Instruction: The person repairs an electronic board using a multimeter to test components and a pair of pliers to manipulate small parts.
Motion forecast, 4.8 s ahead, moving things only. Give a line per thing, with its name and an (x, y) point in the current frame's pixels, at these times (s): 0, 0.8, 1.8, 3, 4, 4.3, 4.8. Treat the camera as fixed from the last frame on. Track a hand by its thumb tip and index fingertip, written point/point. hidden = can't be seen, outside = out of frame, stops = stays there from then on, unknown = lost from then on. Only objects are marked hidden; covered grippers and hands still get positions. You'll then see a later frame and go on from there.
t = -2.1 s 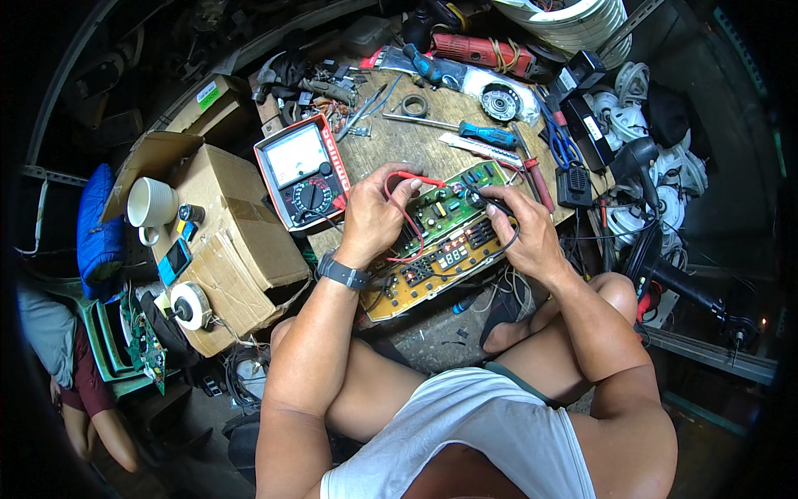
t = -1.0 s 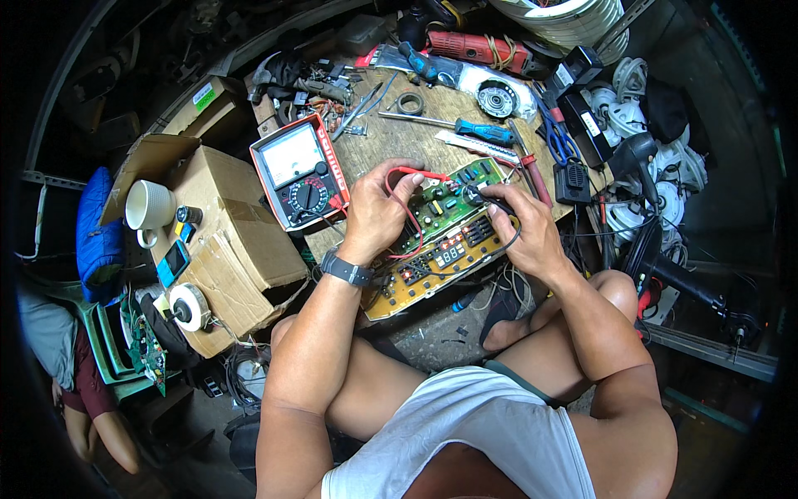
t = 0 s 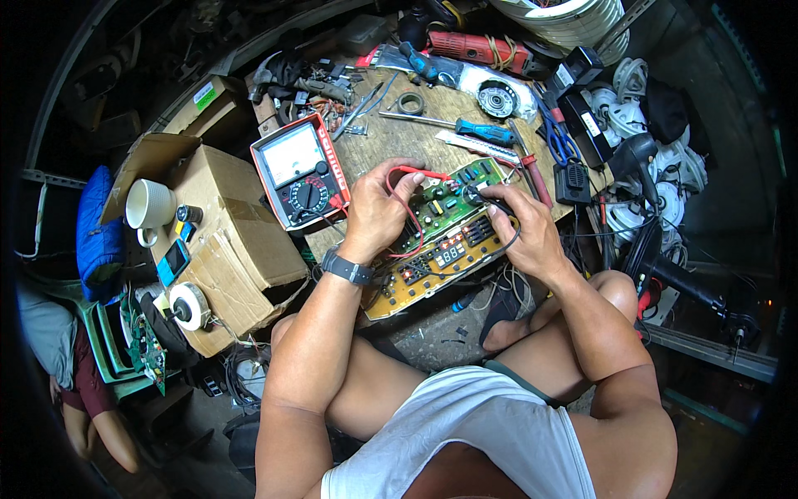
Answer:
red multimeter probe: (429, 173) (429, 173) (432, 173) (423, 176) (291, 368) (349, 375) (278, 390)
black multimeter probe: (481, 198) (482, 198) (471, 202) (469, 212) (414, 369) (413, 397) (405, 414)
right hand: (494, 211)/(488, 192) (494, 211)/(488, 192) (480, 217)/(472, 195) (479, 227)/(470, 206) (442, 387)/(427, 378) (438, 402)/(438, 392) (436, 433)/(417, 432)

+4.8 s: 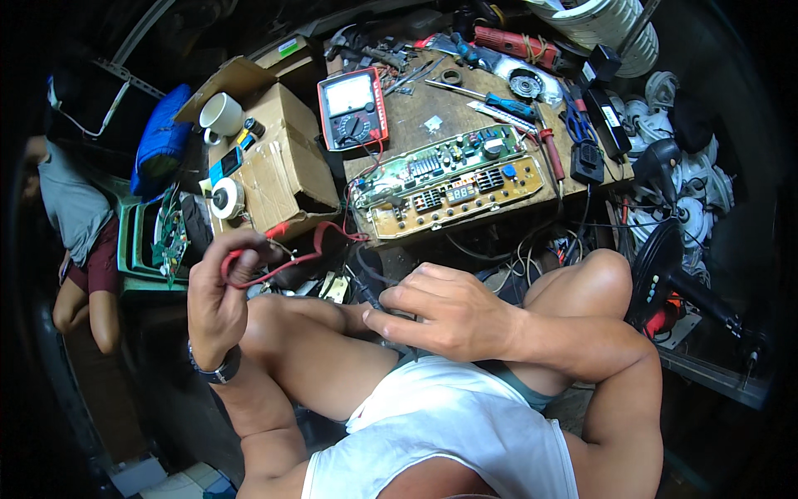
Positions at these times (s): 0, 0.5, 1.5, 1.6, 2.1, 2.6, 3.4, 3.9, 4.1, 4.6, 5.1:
red multimeter probe: (272, 232) (409, 273) (327, 290) (349, 294) (321, 245) (317, 212) (332, 178) stops
black multimeter probe: (373, 297) (395, 314) (405, 299) (409, 304) (388, 277) (363, 241) (371, 184) stops
left hand: (252, 259)/(261, 238) (385, 329)/(401, 302) (349, 318)/(335, 313) (364, 329)/(355, 322) (301, 292)/(319, 262) (311, 218)/(314, 206) (325, 179)/(328, 173) stops
right hand: (397, 335)/(377, 321) (408, 354)/(383, 339) (413, 313)/(393, 295) (418, 314)/(401, 300) (375, 385)/(380, 366) (363, 249)/(363, 234) (376, 193)/(370, 178) stops

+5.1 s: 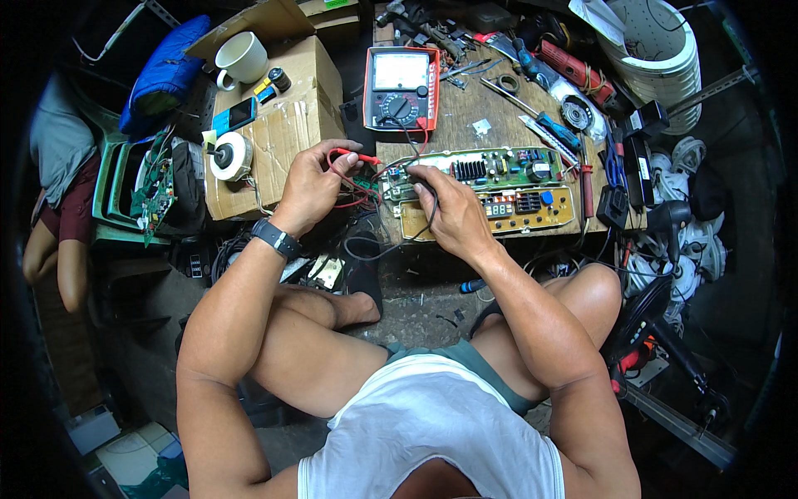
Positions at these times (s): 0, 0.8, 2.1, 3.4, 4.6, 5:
red multimeter probe: (363, 157) (365, 157) (360, 134) (368, 125) stops
black multimeter probe: (410, 177) (409, 178) (395, 250) (410, 288) (406, 294) (407, 296)
left hand: (355, 156)/(359, 149) (357, 156)/(361, 149) (346, 131)/(346, 124) (356, 122)/(353, 115) stops
right hand: (417, 190)/(414, 171) (416, 191)/(412, 171) (405, 280)/(398, 255) (423, 306)/(410, 283) stops

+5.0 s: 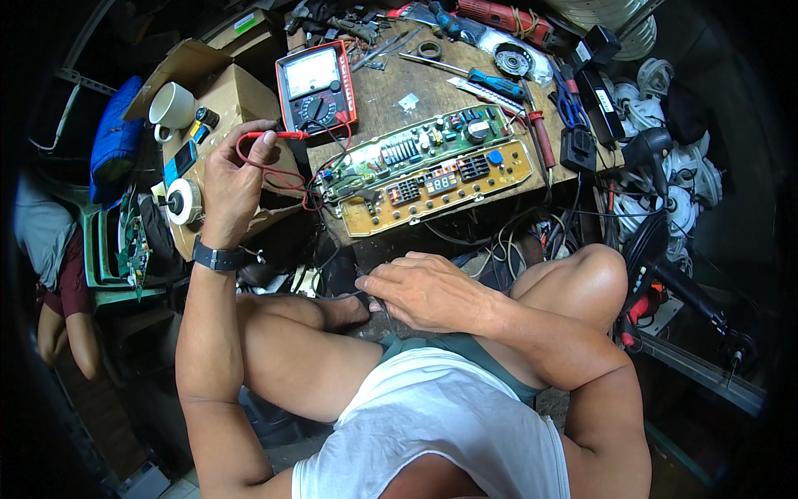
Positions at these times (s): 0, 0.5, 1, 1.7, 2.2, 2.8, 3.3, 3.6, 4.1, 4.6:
red multimeter probe: (288, 135) (288, 135) (289, 135) (311, 126) (394, 128) (438, 124) stops
black multimeter probe: (363, 294) (364, 295) (364, 296) (369, 291) (520, 165) (517, 139) stops
left hand: (272, 135)/(273, 129) (273, 136)/(273, 129) (274, 135)/(275, 128) (296, 130)/(296, 119) (381, 132)/(373, 125) (428, 134)/(420, 128) stops
right hand: (387, 306)/(365, 286) (387, 306)/(366, 287) (388, 306)/(367, 286) (390, 297)/(373, 278) (515, 172)/(517, 159) (521, 151)/(524, 141) (519, 154)/(522, 143) stops

